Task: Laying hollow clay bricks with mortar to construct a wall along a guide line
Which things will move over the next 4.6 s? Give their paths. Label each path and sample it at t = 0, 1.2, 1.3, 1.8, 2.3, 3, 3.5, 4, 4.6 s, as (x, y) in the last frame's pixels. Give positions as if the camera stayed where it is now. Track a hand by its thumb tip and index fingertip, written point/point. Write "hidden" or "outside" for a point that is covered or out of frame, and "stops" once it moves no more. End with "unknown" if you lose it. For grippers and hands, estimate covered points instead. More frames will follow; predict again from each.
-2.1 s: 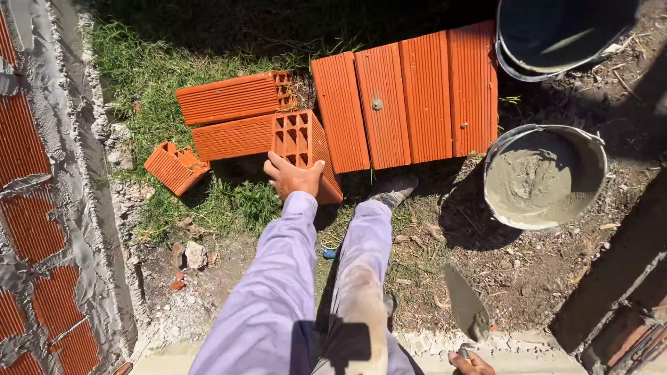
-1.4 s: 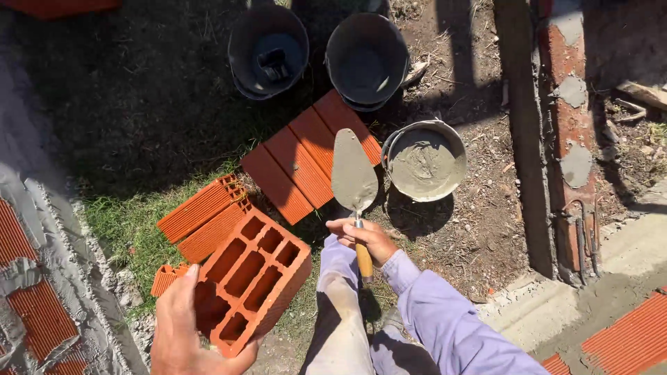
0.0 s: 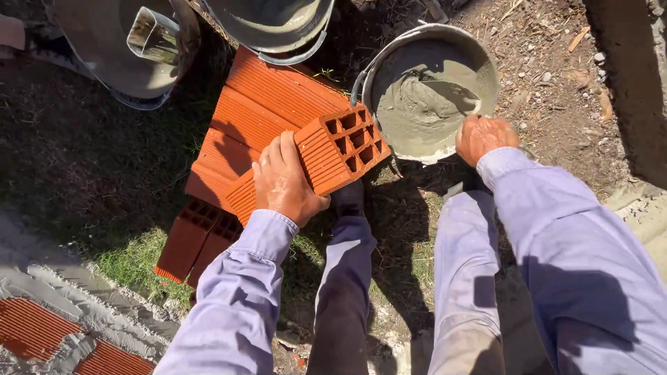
steel trowel with wooden handle: (459, 102) (430, 139) (437, 137) (439, 191) (578, 221) (520, 240) (515, 250) (422, 251) (468, 177)
hollow orange clay brick: (311, 165) (343, 177) (340, 185) (380, 245) outside (577, 330) (512, 355) (437, 290) (419, 240)
left hand: (325, 210)/(287, 140) (312, 218)/(272, 146) (313, 221)/(271, 146) (339, 253)/(309, 152) (390, 270)/(348, 163) (359, 259)/(321, 173) (372, 284)/(329, 184) (365, 266)/(330, 176) (329, 241)/(270, 165)
right hand: (452, 143)/(465, 152) (439, 173)/(438, 184) (453, 178)/(452, 191) (478, 243)/(488, 241) (553, 302)/(562, 324) (495, 311)/(498, 327) (492, 310)/(477, 325) (428, 326)/(425, 312) (450, 216)/(443, 229)

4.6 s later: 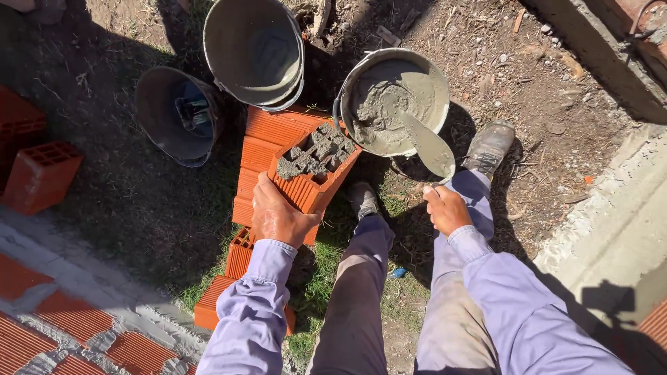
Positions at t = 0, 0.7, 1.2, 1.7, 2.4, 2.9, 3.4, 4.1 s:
steel trowel with wooden handle: (432, 153) (482, 191) outside outside hidden outside outside outside
hollow orange clay brick: (311, 177) (295, 162) (386, 108) (386, 108) (386, 108) hidden hidden hidden
bent steel rebar tie: (646, 23) (646, 23) outside outside outside outside outside outside
left hand: (316, 217)/(265, 172) (308, 187)/(261, 155) unknown
right hand: (425, 188)/(425, 200) (482, 241)/(478, 253) (633, 38)/(642, 40) (635, 21)/(627, 34) unknown

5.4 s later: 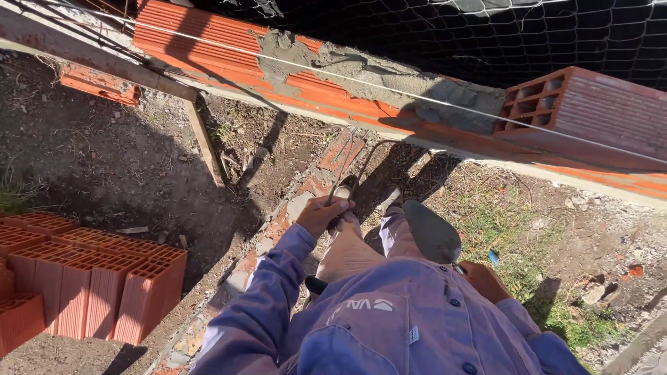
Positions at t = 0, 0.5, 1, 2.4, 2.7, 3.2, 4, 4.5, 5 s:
steel trowel with wooden handle: (436, 236) (448, 241) (454, 217) (420, 93) (417, 92) (417, 97) (443, 195) (431, 178) (436, 214)
bent steel rebar tie: (352, 167) (389, 116) (388, 105) (382, 104) (380, 99) (383, 103) (374, 109) stops
left hand: (347, 201)/(351, 204) (388, 141)/(391, 149) (388, 135)/(378, 147) (387, 125)/(371, 146) (385, 126)/(369, 146) (386, 125)/(369, 145) (303, 158)/(315, 180) (338, 291)/(352, 307) (480, 360)/(491, 361)
right hand: (457, 271)/(460, 277) (459, 277)/(464, 287) (461, 258)/(474, 273) (445, 125)/(433, 143) (442, 123)/(432, 142) (442, 131)/(432, 148) (464, 228)/(477, 237) (468, 207)/(483, 215) (467, 212)/(483, 214)

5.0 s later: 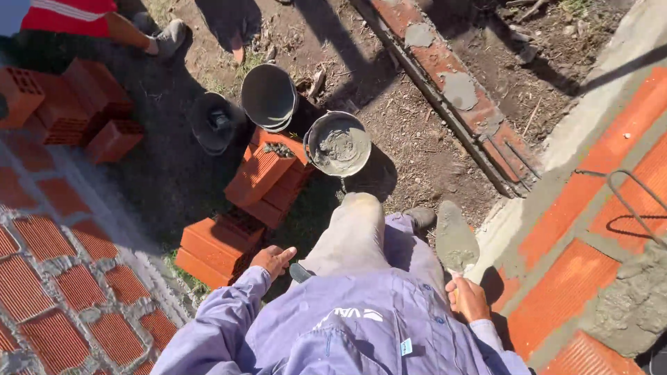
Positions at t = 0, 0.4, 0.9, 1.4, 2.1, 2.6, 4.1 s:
steel trowel with wooden handle: (456, 245) (450, 216) (364, 184) (350, 147) (334, 152) (290, 158) (321, 144)
hollow orange clay brick: (261, 174) (261, 174) (261, 174) (261, 173) (269, 178) (276, 173) (282, 188)
left hand: (295, 250)/(288, 260) (293, 274)/(282, 279) (261, 206)/(236, 192) (278, 178)/(252, 151) (263, 189)/(251, 159) (258, 188)/(243, 155) (265, 195)/(249, 159)
right hand: (456, 277)/(450, 292) (455, 253)/(462, 271) (368, 209)/(380, 215) (352, 155)/(358, 160) (341, 164)/(342, 172) (301, 181)/(303, 181) (336, 155)/(341, 166)

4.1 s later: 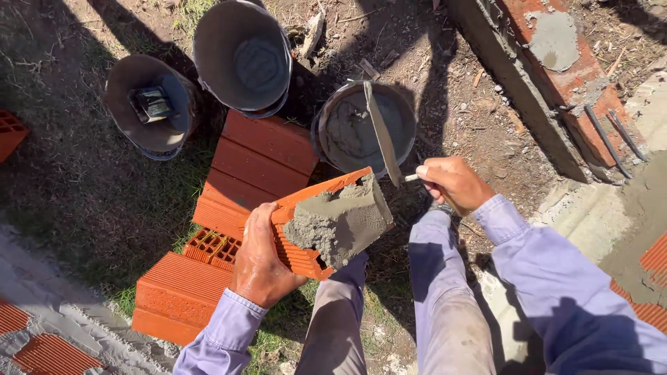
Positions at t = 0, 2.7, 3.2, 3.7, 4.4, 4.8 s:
steel trowel with wooden handle: (386, 146) hidden hidden hidden (468, 331) (458, 342)
hollow orange clay brick: (323, 229) hidden outside outside outside outside

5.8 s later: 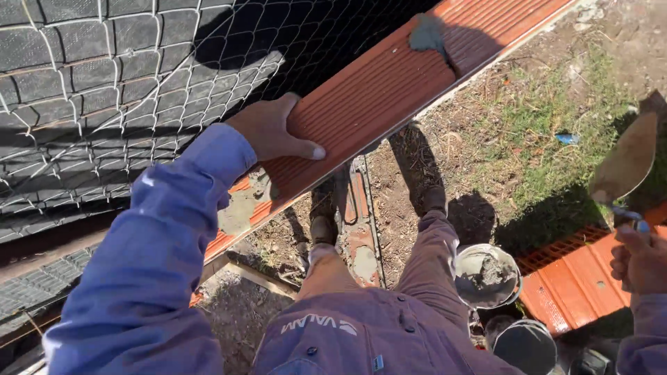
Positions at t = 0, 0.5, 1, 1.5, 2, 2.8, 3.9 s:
steel trowel with wooden handle: (622, 172) (438, 110) (353, 71) (346, 94) (426, 199) (367, 175) (518, 138)
hollow orange clay brick: (354, 109) (326, 120) (338, 120) (336, 121) (341, 120) (347, 125) (342, 119)
left hand: (315, 161)/(298, 119) (295, 166)/(300, 111) (304, 165)/(299, 106) (304, 169)/(300, 109) (309, 165)/(304, 107) (310, 169)/(306, 109) (300, 171)/(301, 114)
right hand: (615, 227)/(614, 243) (481, 203)/(480, 212) (390, 148)/(395, 151) (390, 172)/(402, 170) (401, 219)/(397, 229) (380, 176)/(370, 183) (477, 209)/(482, 195)

